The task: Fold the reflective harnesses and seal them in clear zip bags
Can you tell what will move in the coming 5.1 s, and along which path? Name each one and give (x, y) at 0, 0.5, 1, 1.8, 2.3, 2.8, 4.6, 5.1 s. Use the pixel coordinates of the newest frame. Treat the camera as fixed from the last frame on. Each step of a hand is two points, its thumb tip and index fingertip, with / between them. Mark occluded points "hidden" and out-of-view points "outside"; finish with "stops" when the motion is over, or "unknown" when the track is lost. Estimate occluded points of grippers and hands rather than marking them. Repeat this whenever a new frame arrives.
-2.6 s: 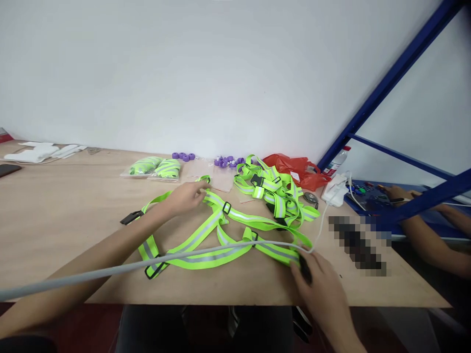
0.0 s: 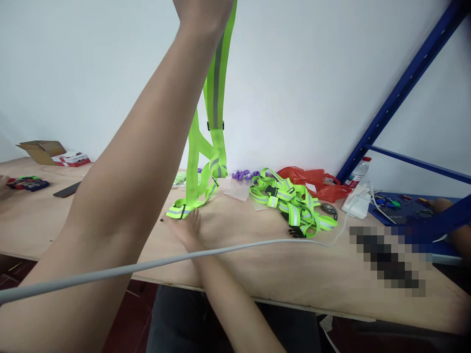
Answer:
neon green reflective harness: hidden (174, 142) (213, 145) (227, 245) (225, 238) (233, 225) (230, 230) (227, 236)

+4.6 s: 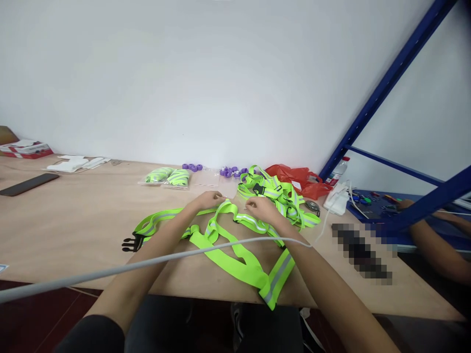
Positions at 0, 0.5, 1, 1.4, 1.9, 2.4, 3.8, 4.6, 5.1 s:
left hand: (226, 199)/(224, 200) (212, 205)/(210, 206) (194, 192)/(194, 192) (189, 193)/(192, 188) (194, 201)/(192, 188) (226, 196)/(231, 181) unknown
right hand: (244, 209)/(245, 211) (242, 209)/(237, 204) unknown

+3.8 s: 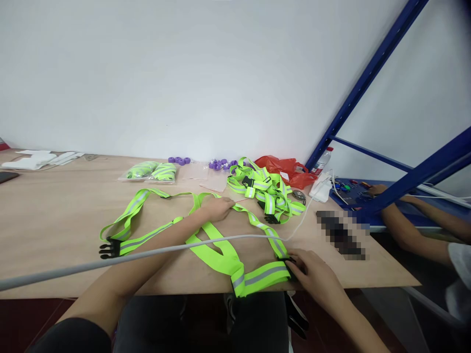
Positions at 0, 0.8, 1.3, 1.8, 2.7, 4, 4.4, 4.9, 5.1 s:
neon green reflective harness: (206, 227) (207, 226) (202, 225) (199, 226) (204, 234) (200, 220) (206, 217) stops
right hand: (289, 260)/(285, 254) (307, 268)/(298, 263) (304, 267)/(298, 262) (300, 255)/(299, 250) (268, 246)/(262, 237) (268, 232)/(258, 219) (272, 239)/(261, 232) (277, 255)/(268, 246) (273, 250)/(266, 243)

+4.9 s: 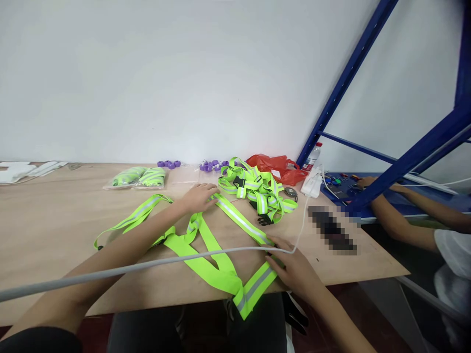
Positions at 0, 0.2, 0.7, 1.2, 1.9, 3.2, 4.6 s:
neon green reflective harness: (197, 222) (197, 222) (194, 224) (191, 220) (185, 223) (193, 221) (187, 233)
left hand: (217, 200)/(220, 194) (189, 195)/(193, 190) (138, 215)/(141, 205) (113, 260)/(112, 247) (116, 285)/(123, 262) (101, 283)/(103, 265) (145, 221)/(142, 215)
right hand: (269, 254)/(260, 246) (265, 250)/(259, 243) (200, 198)/(196, 190) (188, 182)/(189, 186) (195, 232)/(183, 233) (188, 266)/(181, 263) (193, 266)/(184, 273)

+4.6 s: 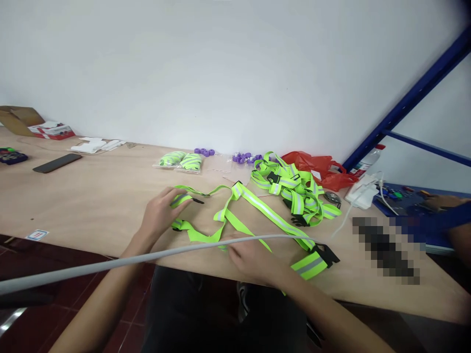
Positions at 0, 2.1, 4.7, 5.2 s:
left hand: (190, 198)/(187, 193) (189, 227)/(181, 233) (148, 220)/(143, 225) (219, 195)/(224, 181)
right hand: (228, 246)/(219, 250) (298, 255)/(293, 258) (338, 269)/(335, 259) (262, 210)/(254, 198)

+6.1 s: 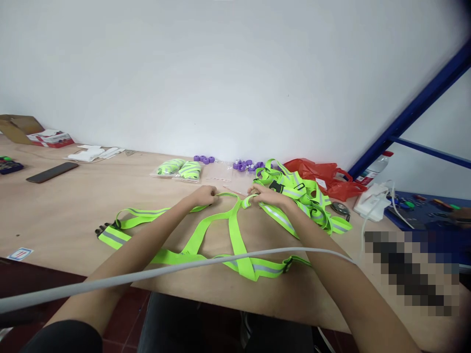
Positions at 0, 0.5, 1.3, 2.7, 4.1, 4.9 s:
left hand: (221, 197)/(219, 195) (211, 197)/(209, 195) (211, 176)/(205, 177) (201, 175)/(201, 173) (208, 269)/(220, 249) (279, 328)/(286, 290)
right hand: (252, 202)/(248, 195) (260, 194)/(253, 189) (256, 192)/(257, 189) (261, 186)/(259, 184) (262, 265)/(269, 279) (339, 274)/(312, 245)

